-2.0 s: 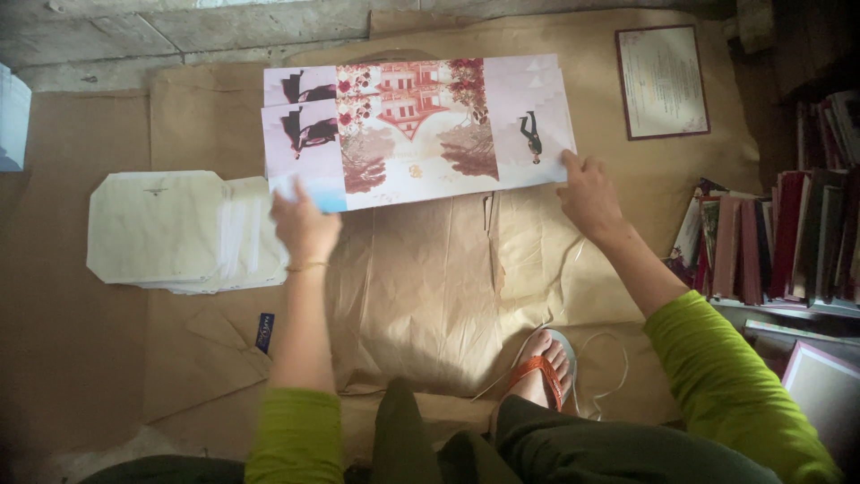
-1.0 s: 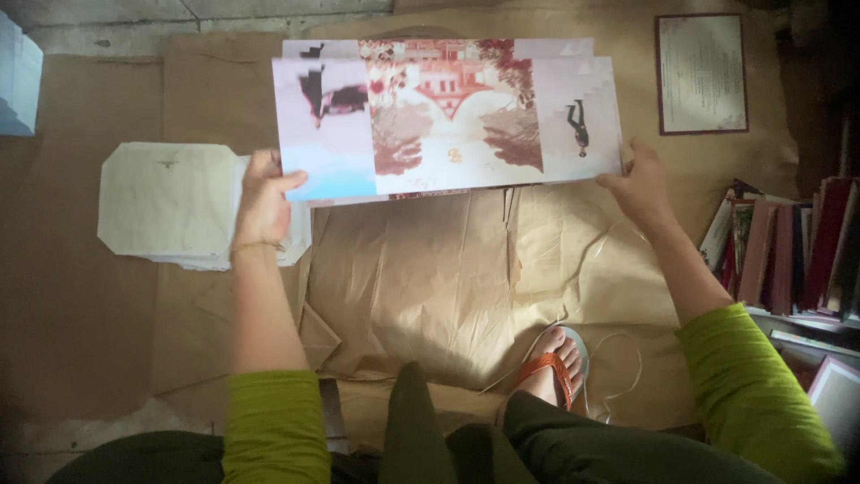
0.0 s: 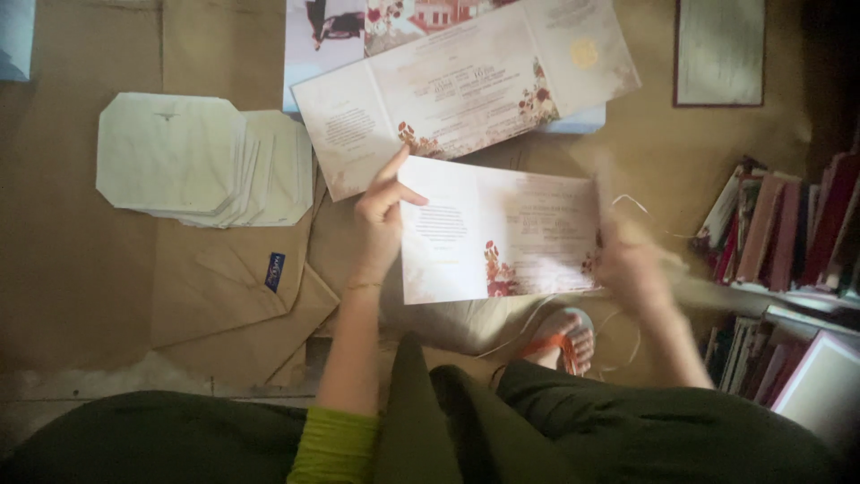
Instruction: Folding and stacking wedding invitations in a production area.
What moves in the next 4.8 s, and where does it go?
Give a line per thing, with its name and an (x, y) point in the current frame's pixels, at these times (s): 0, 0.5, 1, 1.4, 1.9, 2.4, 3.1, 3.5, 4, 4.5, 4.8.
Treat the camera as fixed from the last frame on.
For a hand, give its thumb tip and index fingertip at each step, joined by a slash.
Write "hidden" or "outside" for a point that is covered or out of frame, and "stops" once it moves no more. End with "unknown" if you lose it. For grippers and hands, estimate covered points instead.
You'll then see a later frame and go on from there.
gatefold wedding invitation: (537, 235) (484, 245) (491, 250) (495, 249) (488, 245) (488, 245) hidden hidden hidden hidden hidden
gatefold wedding invitation: (465, 87) (465, 87) (465, 87) (465, 87) (477, 108) (489, 244) (486, 250) (490, 244) (497, 246) (486, 244) (492, 239)
left hand: (401, 193)/(420, 202) (482, 246)/(482, 200) (495, 260)/(490, 215) (499, 253)/(496, 214) (444, 156)/(472, 119) (444, 280)/(478, 261) (433, 287)/(473, 264) (368, 237)/(339, 221) (453, 239)/(448, 220) (483, 257)/(484, 204) (480, 268)/(486, 201)
right hand: (612, 251)/(621, 219) (501, 286)/(500, 239) (512, 294)/(529, 246) (489, 314)/(493, 267) (489, 302)/(486, 261) (509, 297)/(512, 285) (499, 293)/(494, 258) (498, 295)/(492, 258) (498, 304)/(497, 257) (502, 301)/(510, 250) (504, 236)/(511, 190)

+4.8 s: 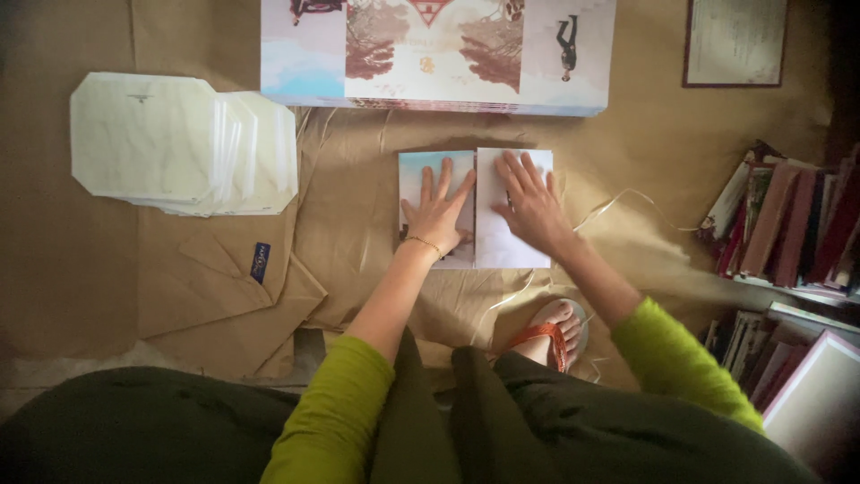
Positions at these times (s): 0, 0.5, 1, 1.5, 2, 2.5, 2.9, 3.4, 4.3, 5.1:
gatefold wedding invitation: (476, 208) (471, 213) (472, 212) (475, 214) (481, 203) (472, 185) (472, 185) (472, 185) (472, 185) hidden
gatefold wedding invitation: (435, 40) (435, 40) (435, 40) (435, 40) (435, 40) (435, 40) outside outside (449, 181) (449, 190)
left hand: (468, 241)/(474, 172) (463, 238)/(474, 173) (459, 218)/(482, 179) (463, 221)/(485, 183) (468, 218)/(484, 185) (448, 70)/(453, 54) (430, 49)/outside (442, 15)/outside (453, 229)/(476, 204) (316, 196)/(312, 191)
right hand: (493, 208)/(500, 160) (482, 190)/(485, 153) (465, 267)/(473, 217) (481, 270)/(471, 246) (480, 260)/(484, 241) (478, 247)/(482, 229) (501, 248)/(468, 219) (490, 247)/(465, 216) (576, 241)/(572, 232) (476, 250)/(473, 225)

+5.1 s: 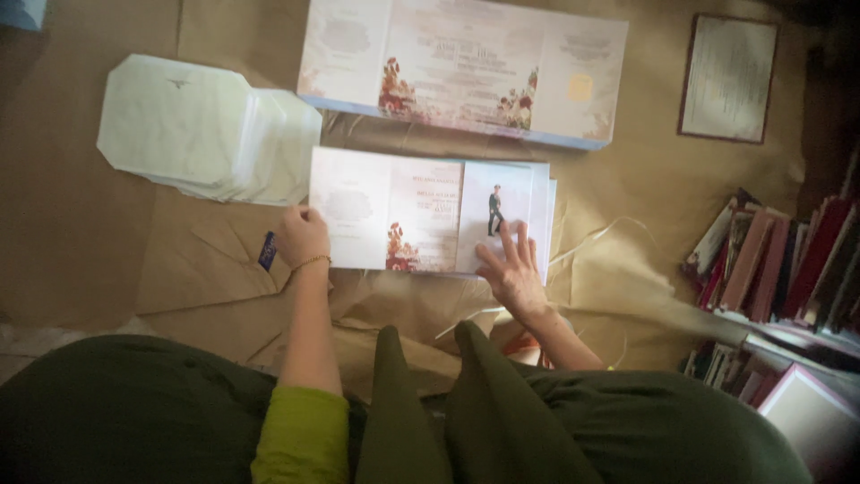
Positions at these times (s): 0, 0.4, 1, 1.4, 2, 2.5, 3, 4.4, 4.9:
gatefold wedding invitation: (461, 216) (456, 220) (458, 216) (463, 217) (467, 220) (468, 222) (469, 222) (439, 258) (439, 258)
gatefold wedding invitation: (462, 63) (462, 63) (462, 63) (462, 63) (462, 63) (462, 63) (462, 63) (450, 195) (452, 220)
left hand: (325, 215)/(320, 211) (449, 239)/(456, 197) (452, 248)/(459, 201) (450, 271)/(459, 200) (442, 261)/(461, 215) (449, 274)/(467, 221) (449, 249)/(465, 223) (442, 275)/(437, 263) (319, 218)/(303, 212)
right hand: (480, 275)/(478, 249) (475, 281)/(477, 245) (477, 275)/(477, 234) (474, 223)/(476, 177) (485, 199)/(474, 159) (486, 202)/(472, 166) (491, 207)/(485, 155) (553, 251)/(571, 228) (452, 283)/(477, 219)

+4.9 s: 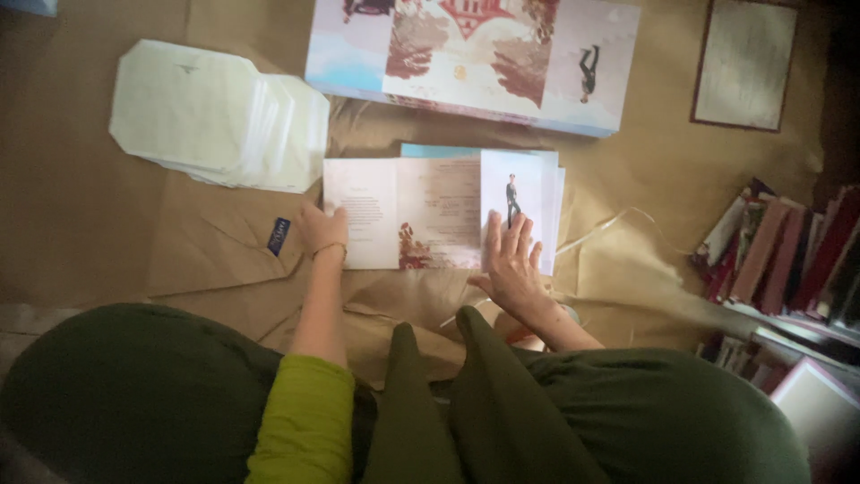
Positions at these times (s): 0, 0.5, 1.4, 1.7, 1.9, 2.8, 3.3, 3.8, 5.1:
gatefold wedding invitation: (470, 48) (470, 48) (470, 48) (470, 43) (466, 46) (466, 48) (468, 53) (456, 178) (464, 219)
left hand: (341, 207)/(326, 201) (452, 213)/(449, 194) (467, 242)/(471, 180) (468, 242)/(471, 179) (469, 241)/(470, 178) (479, 271)/(475, 217) (473, 258)/(475, 217) (484, 265)/(483, 267) (452, 232)/(459, 200)
right hand: (470, 277)/(498, 215) (470, 288)/(486, 229) (534, 194)/(547, 173) (563, 117)/(627, 76) (558, 118)/(616, 72) (563, 118)/(629, 66) (580, 141)/(606, 105) (610, 192)/(611, 182) (484, 255)/(491, 208)

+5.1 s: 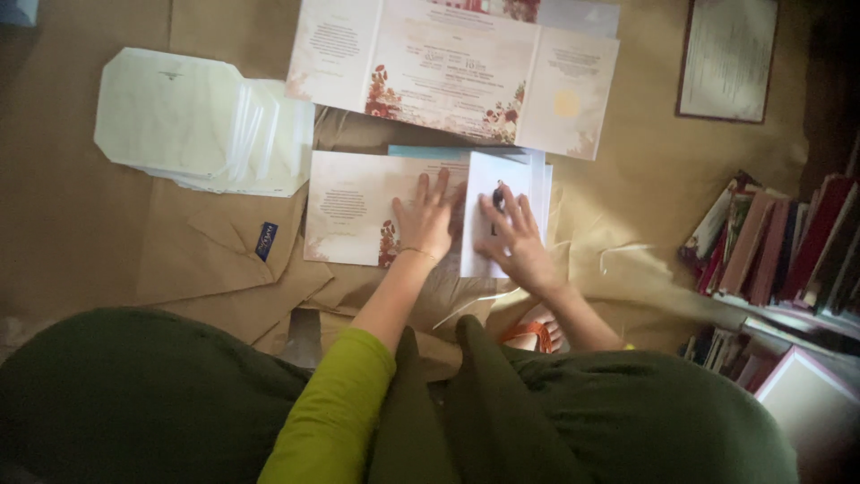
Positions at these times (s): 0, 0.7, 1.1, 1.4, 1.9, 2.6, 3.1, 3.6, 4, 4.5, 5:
left hand: (448, 226)/(454, 192) (424, 204)/(415, 192) (457, 229)/(459, 182) (460, 230)/(464, 181) (454, 228)/(460, 182) (456, 218)/(454, 154) (454, 208)/(459, 160) (451, 202)/(456, 160) (459, 189)/(457, 156) (462, 206)/(465, 166) (461, 250)/(469, 195)
right hand: (482, 248)/(487, 199) (475, 253)/(480, 207) (477, 271)/(500, 219) (490, 279)/(503, 233) (489, 215)/(498, 176) (464, 259)/(509, 201) (461, 279)/(453, 237) (470, 266)/(450, 245) (465, 265)/(452, 246) (460, 257)/(465, 247) (451, 264)/(449, 241)

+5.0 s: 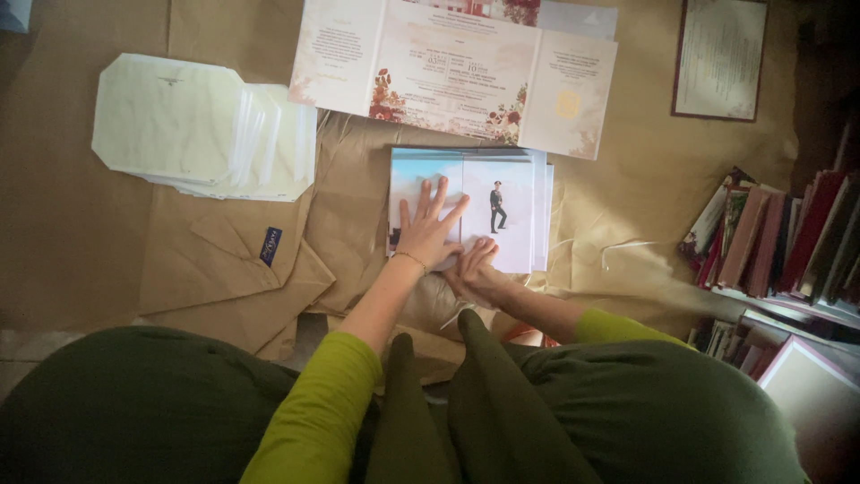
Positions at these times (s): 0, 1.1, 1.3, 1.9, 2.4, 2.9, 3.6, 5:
gatefold wedding invitation: (462, 215) (459, 205) (457, 204) (467, 193) (449, 214) (456, 213) (453, 211) hidden
gatefold wedding invitation: (453, 73) (453, 73) (453, 73) (453, 73) (453, 73) (453, 73) (453, 73) (446, 195)
left hand: (460, 253)/(467, 198) (452, 263)/(454, 212) (434, 249)/(425, 208) (400, 232)/(389, 199) (433, 257)/(445, 212) (431, 251)/(455, 212) (450, 254)/(456, 218) (381, 219)/(374, 195)
right hand: (450, 267)/(448, 244) (473, 265)/(473, 216) (511, 245)/(502, 214) (554, 241)/(555, 241) (498, 253)/(481, 221) (500, 256)/(484, 221) (574, 139)/(592, 134) (472, 252)/(470, 209)

